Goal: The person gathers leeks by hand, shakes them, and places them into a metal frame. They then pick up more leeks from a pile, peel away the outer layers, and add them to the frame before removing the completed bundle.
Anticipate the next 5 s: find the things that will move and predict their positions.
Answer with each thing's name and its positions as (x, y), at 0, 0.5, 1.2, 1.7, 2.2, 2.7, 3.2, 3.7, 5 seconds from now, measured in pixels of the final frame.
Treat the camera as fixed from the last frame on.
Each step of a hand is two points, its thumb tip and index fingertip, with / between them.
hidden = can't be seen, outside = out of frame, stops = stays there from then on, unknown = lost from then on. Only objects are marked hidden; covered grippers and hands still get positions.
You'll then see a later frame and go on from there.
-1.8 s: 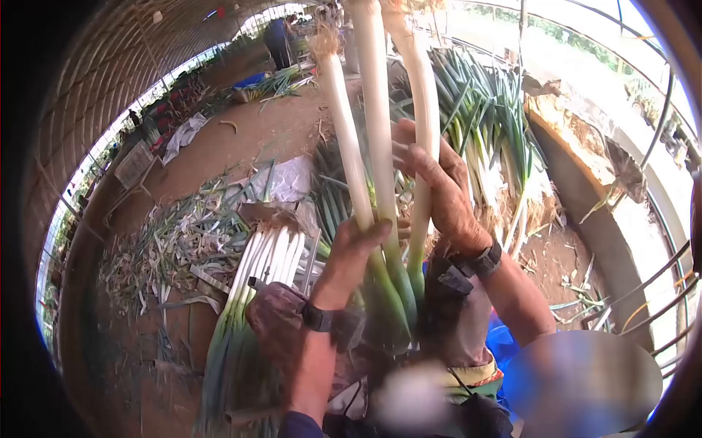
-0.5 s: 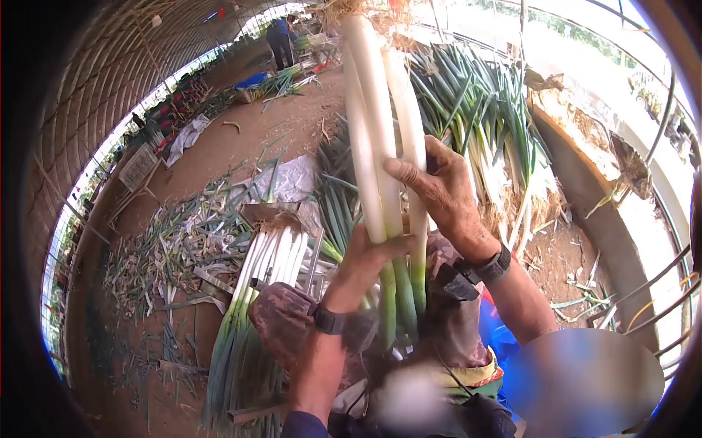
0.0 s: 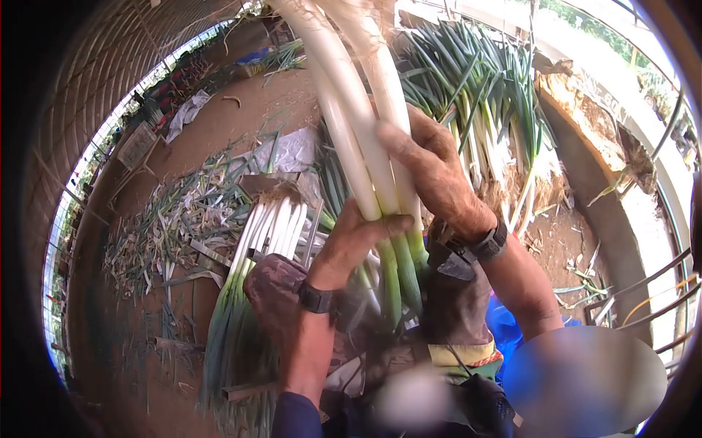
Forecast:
bunch of leeks: (389, 208) (398, 230) (47, 278) (139, 336) (229, 258) (224, 256) (215, 267) (220, 267) (226, 265)
left hand: (411, 216)/(408, 190) (433, 239)/(427, 213) unknown
right hand: (379, 130)/(366, 114) (365, 129)/(349, 106) (208, 95)/(203, 102) (280, 208)/(286, 208) (249, 216)/(255, 217) (243, 217)/(252, 216) (236, 225)/(247, 224) (237, 226)/(251, 225) (364, 241)/(369, 241)

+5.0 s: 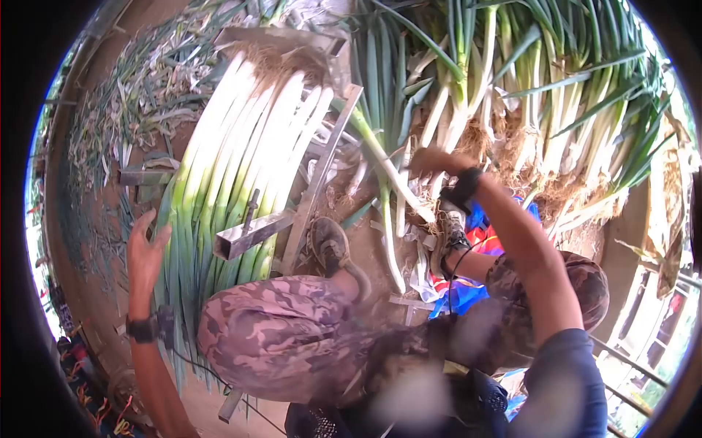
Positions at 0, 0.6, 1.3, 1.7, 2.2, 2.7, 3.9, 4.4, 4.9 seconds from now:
bunch of leeks: (371, 140) (372, 145) (378, 192) (375, 207) (416, 213) (474, 394) outside (513, 403) (479, 420)
left hand: (165, 229)/(150, 211) (252, 404)/(231, 368) (386, 343)/(376, 324) (388, 268)/(380, 265) (391, 266)/(369, 227) (491, 379)/(514, 381) outside/(510, 432) (535, 396)/(558, 310) unknown
right hand: (408, 175)/(412, 173) (391, 192)/(389, 184) (392, 244)/(397, 237) (390, 273)/(399, 261) (442, 275)/(430, 275) (499, 428)/(483, 416) unknown

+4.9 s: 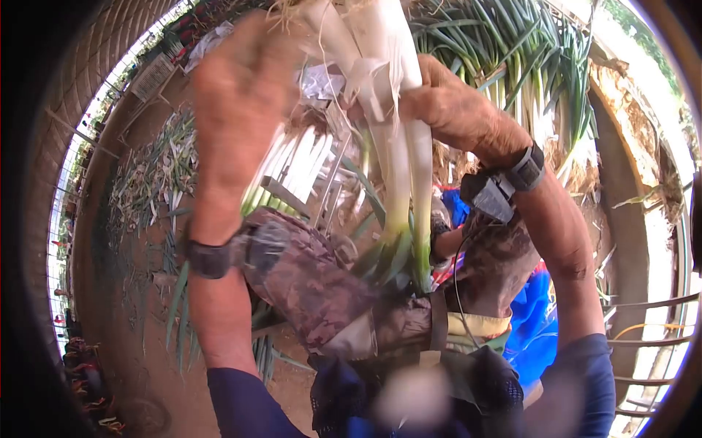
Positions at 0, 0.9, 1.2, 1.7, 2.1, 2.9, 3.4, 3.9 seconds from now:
bunch of leeks: (404, 208) (385, 103) (245, 175) (179, 224) (243, 190) stops
bunch of leeks: hidden hidden hidden (409, 122) (409, 122) (403, 91) (363, 151) (380, 147)
left hand: (297, 31)/(299, 38) (419, 107)/(376, 51) unknown
right hand: (383, 109)/(361, 98) outside unknown

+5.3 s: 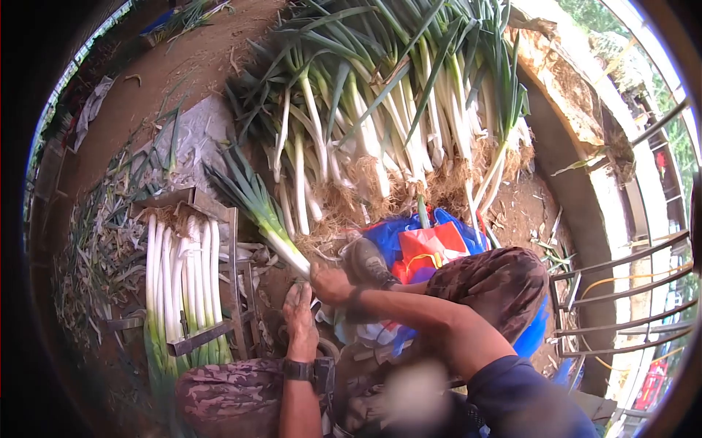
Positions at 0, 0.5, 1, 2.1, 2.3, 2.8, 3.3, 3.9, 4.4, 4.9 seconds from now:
bunch of leeks: (280, 239) (270, 246) (280, 255) (278, 242) (293, 256) (284, 243) (288, 305) (281, 338) (177, 431) (333, 385)
left hand: (308, 291)/(302, 283) (316, 287)/(312, 279) (324, 295)/(320, 293) (333, 311)/(328, 302) (336, 322)/(334, 317) (331, 312)/(330, 305) (325, 346)/(333, 337) (291, 378)/(308, 363) outside/(146, 393) (379, 380)/(350, 338)
right hand: (314, 282)/(317, 271) (390, 192)/(390, 195) (407, 161)/(415, 155) (398, 151)/(399, 145) (400, 142)/(407, 135) (387, 166)/(397, 166) (362, 368)/(374, 370) (373, 331)/(334, 288) (239, 434)/(195, 411) (266, 390)/(228, 309)

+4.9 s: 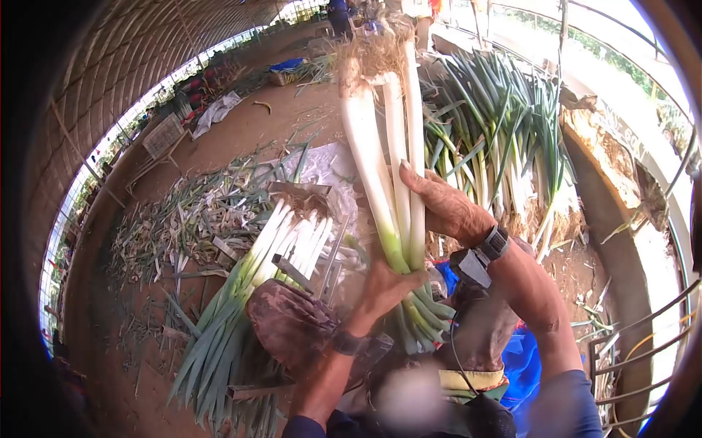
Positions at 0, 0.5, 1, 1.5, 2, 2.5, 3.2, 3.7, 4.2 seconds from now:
bunch of leeks: (404, 241) (420, 239) (391, 221) (114, 258) (234, 286) (258, 265) (258, 274) (257, 260) (255, 263)
left hand: (426, 273)/(417, 242) (449, 280)/(428, 239) (429, 201)/(399, 166) (115, 294)/(101, 267) (227, 295)/(219, 279) (258, 268)/(250, 260) (196, 384)/(197, 394) (243, 289)/(234, 266) (247, 308)/(234, 287)
right hand: (403, 163)/(382, 177) (393, 201)/(386, 194) (533, 112)/(475, 35) (318, 169)/(306, 154) (334, 249)/(333, 247) (269, 251)/(262, 232) (274, 252)/(264, 234) (280, 239)/(273, 221) (396, 186)/(403, 182)

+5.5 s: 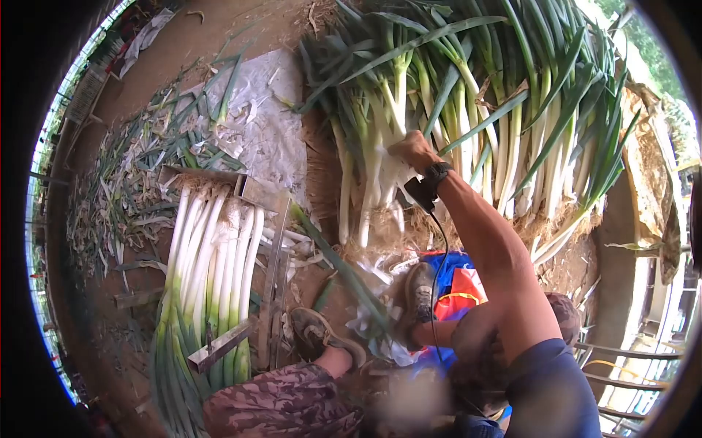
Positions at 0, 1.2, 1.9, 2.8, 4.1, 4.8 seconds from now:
bunch of leeks: hidden (350, 273) (337, 270) (383, 274) (361, 234) (347, 271)
single leek: hidden hidden (482, 105) (482, 105) (477, 93) (444, 89)

